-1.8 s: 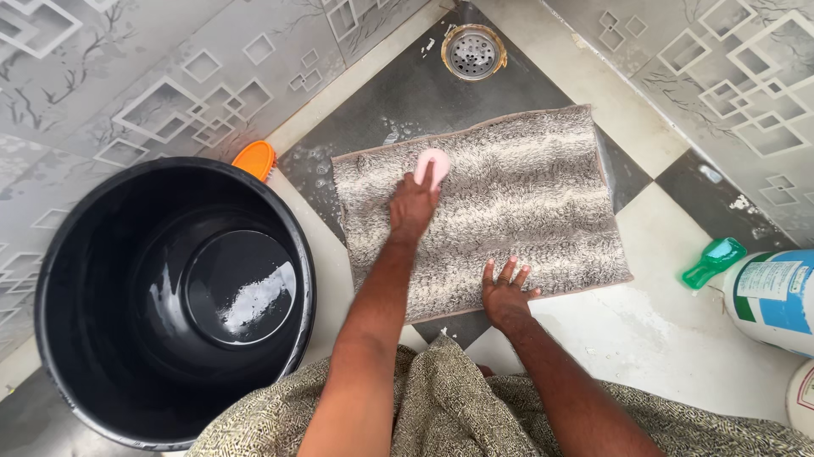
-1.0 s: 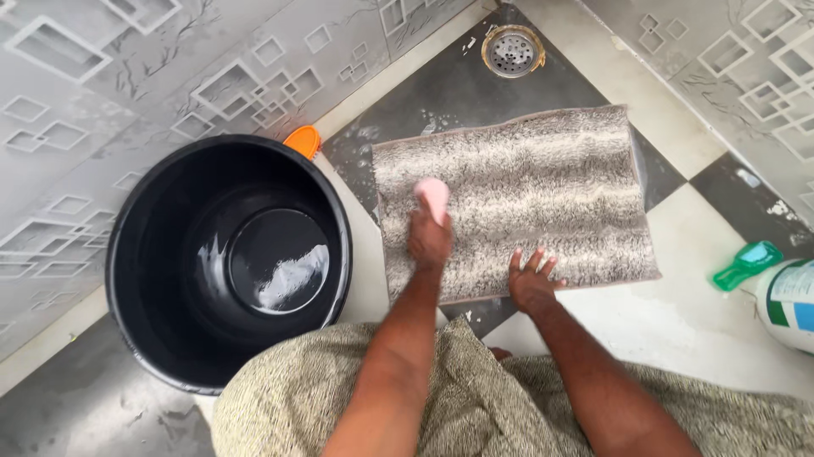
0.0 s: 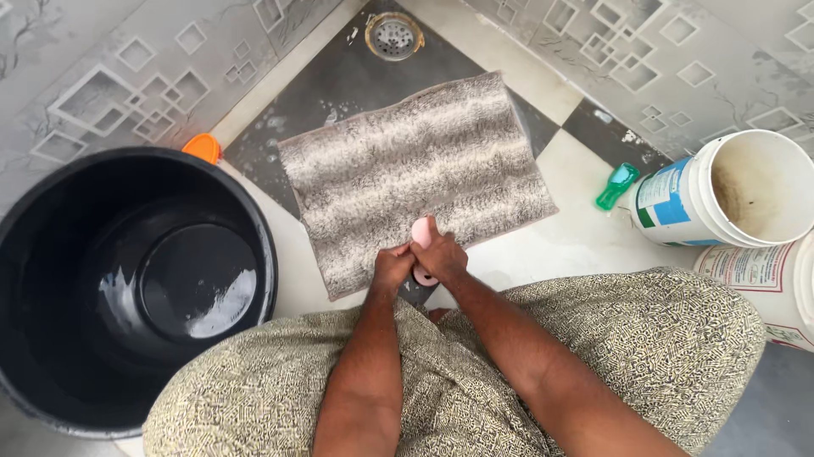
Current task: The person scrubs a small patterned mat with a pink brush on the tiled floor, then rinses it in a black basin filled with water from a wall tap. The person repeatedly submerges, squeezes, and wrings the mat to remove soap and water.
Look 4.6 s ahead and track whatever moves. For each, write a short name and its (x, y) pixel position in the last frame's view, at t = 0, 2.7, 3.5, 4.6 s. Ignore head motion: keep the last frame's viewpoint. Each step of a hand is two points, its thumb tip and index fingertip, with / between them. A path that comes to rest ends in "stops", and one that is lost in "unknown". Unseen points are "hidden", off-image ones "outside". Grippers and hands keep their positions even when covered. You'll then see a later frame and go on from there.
pink scrub brush: (424, 246) (460, 141) (513, 96) (425, 92)
left hand: (415, 253)/(413, 242) (411, 262)/(366, 221) (399, 181)/(383, 170) (387, 146)/(369, 123)
right hand: (411, 245)/(432, 215) (454, 142)/(466, 130) (484, 109)/(502, 102) (421, 106)/(431, 83)

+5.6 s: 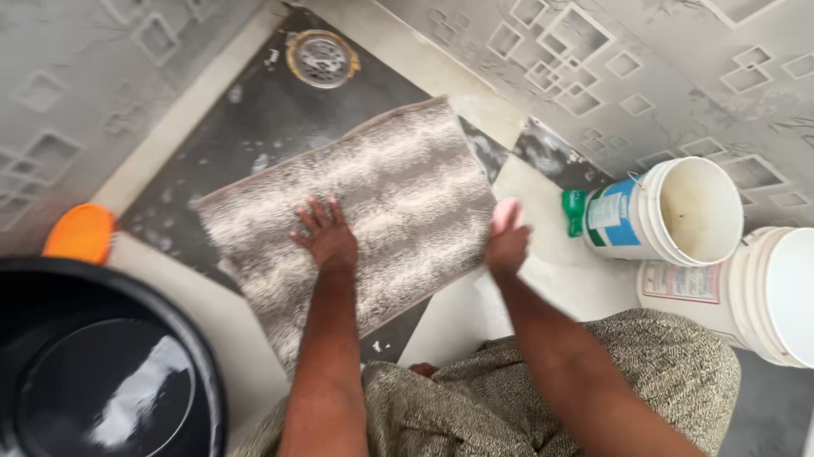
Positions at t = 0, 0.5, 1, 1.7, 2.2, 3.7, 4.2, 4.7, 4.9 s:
pink scrub brush: (506, 217) (365, 281) (369, 280) (367, 278) (277, 330) (343, 208) (290, 208) (237, 204) (170, 271)
left hand: (345, 227)/(330, 199) (360, 295)/(353, 286) (388, 289)/(365, 283) (383, 293)/(344, 274) (304, 327)/(269, 328) (346, 227)/(324, 208) (310, 219)/(270, 210) (261, 213)/(220, 206) (218, 244)/(168, 245)
right hand: (490, 223)/(518, 207) (363, 295)/(370, 258) (387, 298)/(384, 264) (396, 318)/(397, 264) (396, 309)/(395, 266) (399, 308)/(399, 270) (395, 308)/(395, 268) (395, 301)/(396, 262) (395, 299)/(393, 262)

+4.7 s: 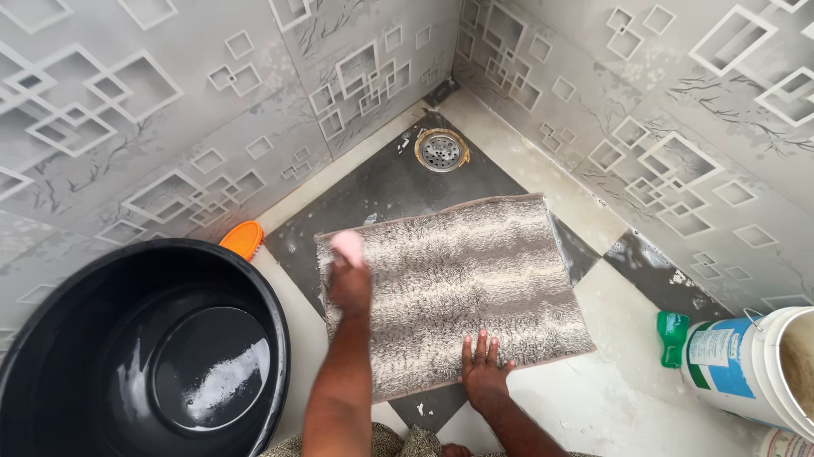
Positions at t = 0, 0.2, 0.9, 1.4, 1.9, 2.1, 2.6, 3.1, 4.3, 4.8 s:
pink scrub brush: (347, 250) (283, 292) (462, 362) (556, 315) (619, 299) (627, 282) stops
striped grey and white mat: (454, 294) (454, 294) (454, 294) (454, 294) (454, 294) (454, 294) (434, 309) (424, 334) (503, 375) (453, 433)
left hand: (363, 262)/(334, 249) (323, 279)/(288, 270) (456, 368)/(454, 353) (486, 349)/(487, 351) (504, 373)/(514, 347) (505, 374)/(512, 346) (488, 364)/(490, 358) (478, 324)/(472, 287) (505, 329)/(503, 309) (477, 340)/(481, 326)
right hand: (460, 377)/(468, 337) (460, 375)/(466, 337) (459, 362)/(473, 333) (549, 320)/(561, 314) (625, 322)/(641, 317) (596, 328)/(615, 332) (498, 348)/(494, 354) (520, 279)/(516, 275) (592, 300)/(631, 303) (485, 332)/(474, 308)

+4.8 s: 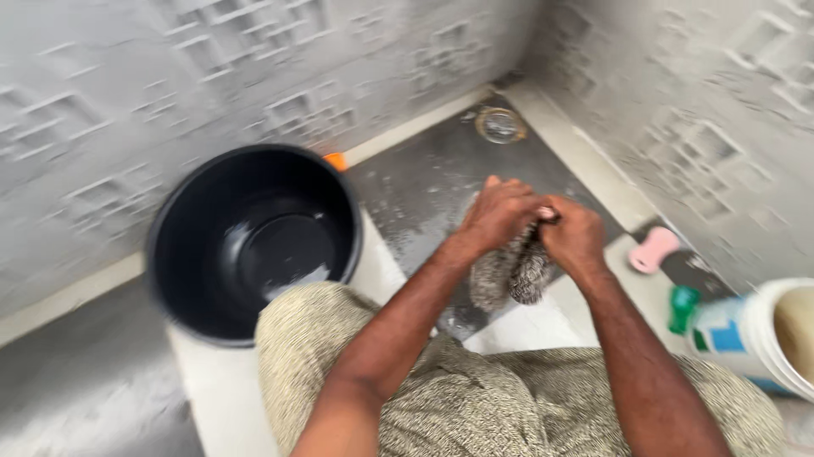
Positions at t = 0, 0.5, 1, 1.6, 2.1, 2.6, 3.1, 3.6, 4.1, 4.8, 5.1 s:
striped grey and white mat: (511, 264) (535, 255) (569, 220) (525, 215) (502, 229) (481, 235) hidden hidden hidden outside outside
black plastic basin: (254, 241) (258, 242) (386, 225) (545, 195) (478, 213) (484, 93) stops
left hand: (537, 216)/(543, 205) (370, 226)/(351, 224) (478, 260)/(476, 258) (552, 287)/(562, 272) (550, 300)/(545, 301) (493, 216)/(487, 197) outside outside outside outside outside
right hand: (543, 217)/(538, 198) (566, 212)/(559, 193) (621, 186)/(630, 164) (540, 226)/(523, 212) (540, 218)/(529, 206) (503, 222)/(500, 203) outside outside outside outside outside

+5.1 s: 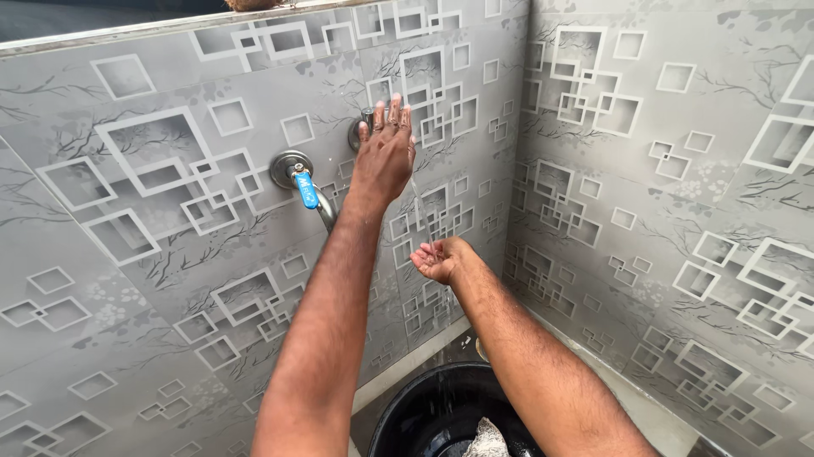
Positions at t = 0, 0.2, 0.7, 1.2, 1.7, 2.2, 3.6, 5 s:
striped grey and white mat: (486, 442) (486, 442) (486, 442) (486, 442) (486, 442) (486, 442) outside outside
black plastic basin: (452, 416) (452, 416) (452, 416) (452, 416) outside outside outside outside
left hand: (409, 140)/(402, 109) (418, 143)/(413, 116) (429, 263)/(446, 262) (451, 360)/(468, 367) outside outside outside outside
right hand: (438, 247)/(423, 245) (438, 246)/(422, 244) (458, 283)/(452, 274) (498, 379)/(485, 380) outside outside outside outside

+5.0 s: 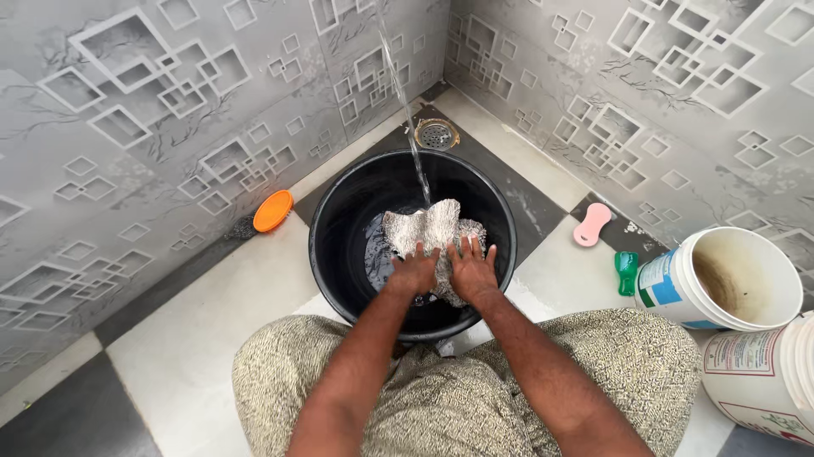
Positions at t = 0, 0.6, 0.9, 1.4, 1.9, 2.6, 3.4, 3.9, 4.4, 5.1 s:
striped grey and white mat: (435, 241) (436, 239) (436, 232) (435, 240) (432, 248) (448, 232) (439, 232) (434, 248) (410, 262) (419, 246)
left hand: (428, 280)/(436, 245) (440, 250)/(440, 215) (446, 256)/(447, 231) (415, 251)/(419, 244) (387, 249)/(393, 242) (403, 240)/(403, 233) (425, 279)/(433, 244) (406, 270)/(430, 259) (383, 235)/(414, 226) (399, 270)/(417, 238)
right hand: (456, 274)/(451, 243) (453, 262)/(457, 234) (454, 256)/(458, 234) (453, 275)/(456, 243) (457, 268)/(456, 249) (467, 211)/(471, 195) (440, 273)/(435, 232) (450, 269)/(444, 235) (460, 245)/(455, 234) (446, 269)/(438, 244)

